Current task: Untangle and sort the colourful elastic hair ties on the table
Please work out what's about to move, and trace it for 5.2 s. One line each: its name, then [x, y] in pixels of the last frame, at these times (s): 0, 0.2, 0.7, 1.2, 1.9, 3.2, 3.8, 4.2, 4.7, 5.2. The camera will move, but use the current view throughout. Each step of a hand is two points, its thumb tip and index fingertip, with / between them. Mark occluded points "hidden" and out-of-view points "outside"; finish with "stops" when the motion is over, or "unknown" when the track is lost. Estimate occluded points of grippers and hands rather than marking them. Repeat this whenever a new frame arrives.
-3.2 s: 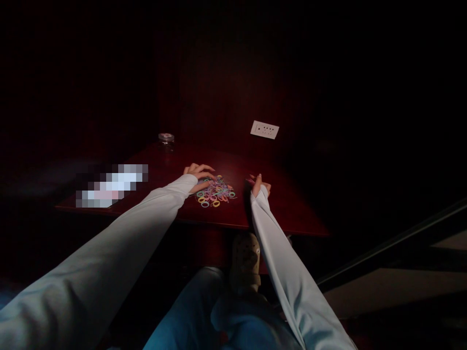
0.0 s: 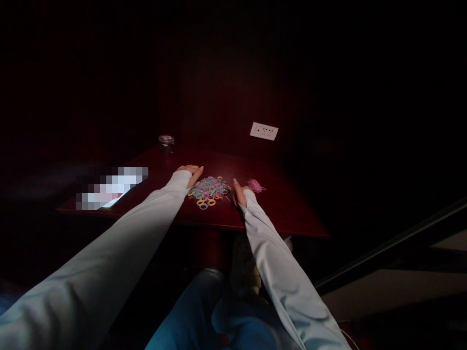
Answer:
left hand: [203, 168]/[196, 180] [205, 169]/[196, 187] [205, 167]/[202, 184] [202, 166]/[201, 176] [202, 166]/[201, 177] [208, 188]/[211, 181] [209, 184]/[208, 181] [207, 180]/[207, 179] [205, 177]/[206, 177] [206, 176]/[206, 177]
right hand: [232, 178]/[232, 203] [229, 178]/[225, 203] [233, 177]/[224, 194] [208, 201]/[210, 196] [207, 194]/[206, 190] [227, 186]/[226, 185] [225, 185]/[225, 181] stops

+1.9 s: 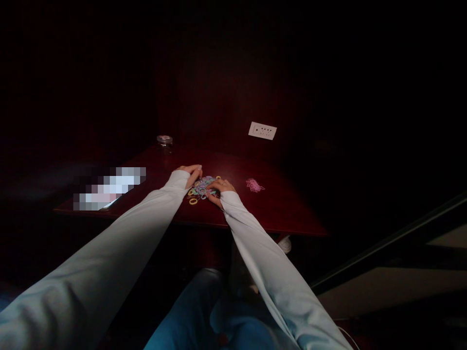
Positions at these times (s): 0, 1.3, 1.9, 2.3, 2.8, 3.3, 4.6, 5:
left hand: [200, 166]/[200, 177] [207, 188]/[209, 181] [207, 183]/[207, 181] [205, 180]/[206, 178] [204, 177]/[204, 176] [205, 176]/[204, 177] [203, 173]/[203, 175] [204, 180]/[205, 176]
right hand: [205, 194]/[205, 190] [225, 186]/[224, 185] [224, 185]/[223, 180] stops

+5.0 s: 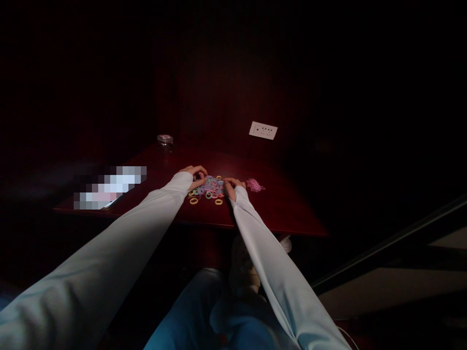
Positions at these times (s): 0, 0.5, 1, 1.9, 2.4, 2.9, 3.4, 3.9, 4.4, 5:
left hand: [205, 180]/[206, 176] [205, 177]/[205, 176] [206, 175]/[205, 175] [204, 172]/[203, 175] [203, 174]/[203, 174] [207, 170]/[210, 176] [209, 170]/[214, 180] [206, 167]/[208, 176] [197, 167]/[196, 173] [194, 170]/[190, 177]
right hand: [225, 182]/[221, 181] [220, 186]/[217, 184] [215, 186]/[212, 184] [211, 188]/[206, 185] [223, 181]/[217, 182] [230, 177]/[222, 179] [227, 172]/[220, 181] [224, 178]/[218, 179] [225, 182]/[219, 182] [213, 190]/[215, 182]

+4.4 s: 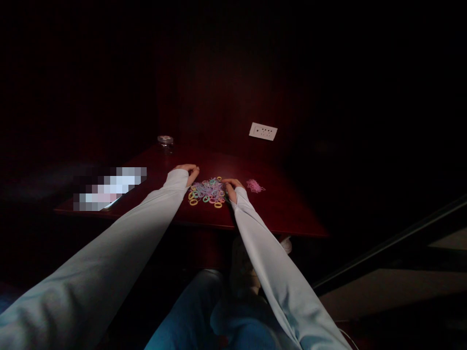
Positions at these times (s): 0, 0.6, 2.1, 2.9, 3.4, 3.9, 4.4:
left hand: [197, 168]/[196, 174] [194, 170]/[191, 178] [208, 170]/[206, 179] [206, 176]/[203, 183] [208, 179]/[211, 181] [204, 181]/[209, 180] [208, 185]/[211, 181]
right hand: [225, 183]/[219, 183] [213, 191]/[215, 182] [214, 190]/[213, 183] [226, 184]/[222, 183] unknown

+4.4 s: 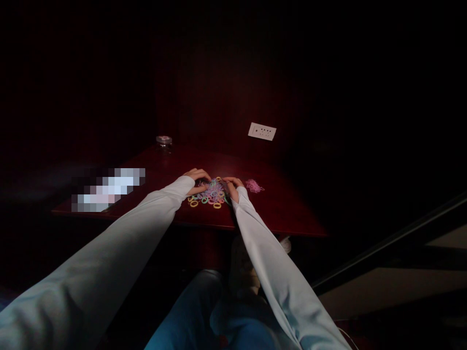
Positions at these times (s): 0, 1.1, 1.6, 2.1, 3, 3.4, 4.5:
left hand: [208, 186]/[210, 182] [208, 181]/[208, 180] [209, 178]/[213, 175] [210, 177]/[214, 182] [211, 187]/[214, 182] stops
right hand: [226, 180]/[222, 180] [222, 184]/[218, 184] [228, 183]/[225, 184] [217, 178]/[213, 183] [220, 183]/[219, 182] [220, 190]/[217, 184] [218, 185]/[218, 186]

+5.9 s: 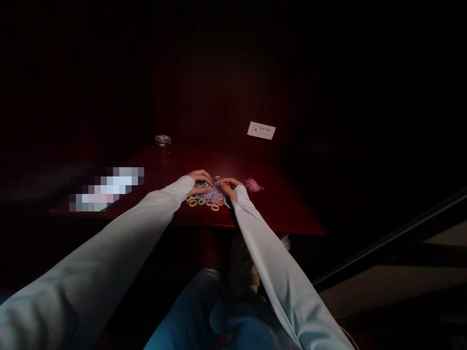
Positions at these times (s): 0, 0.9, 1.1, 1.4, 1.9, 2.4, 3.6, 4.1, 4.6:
left hand: [212, 188]/[212, 187] [214, 183]/[213, 186] stops

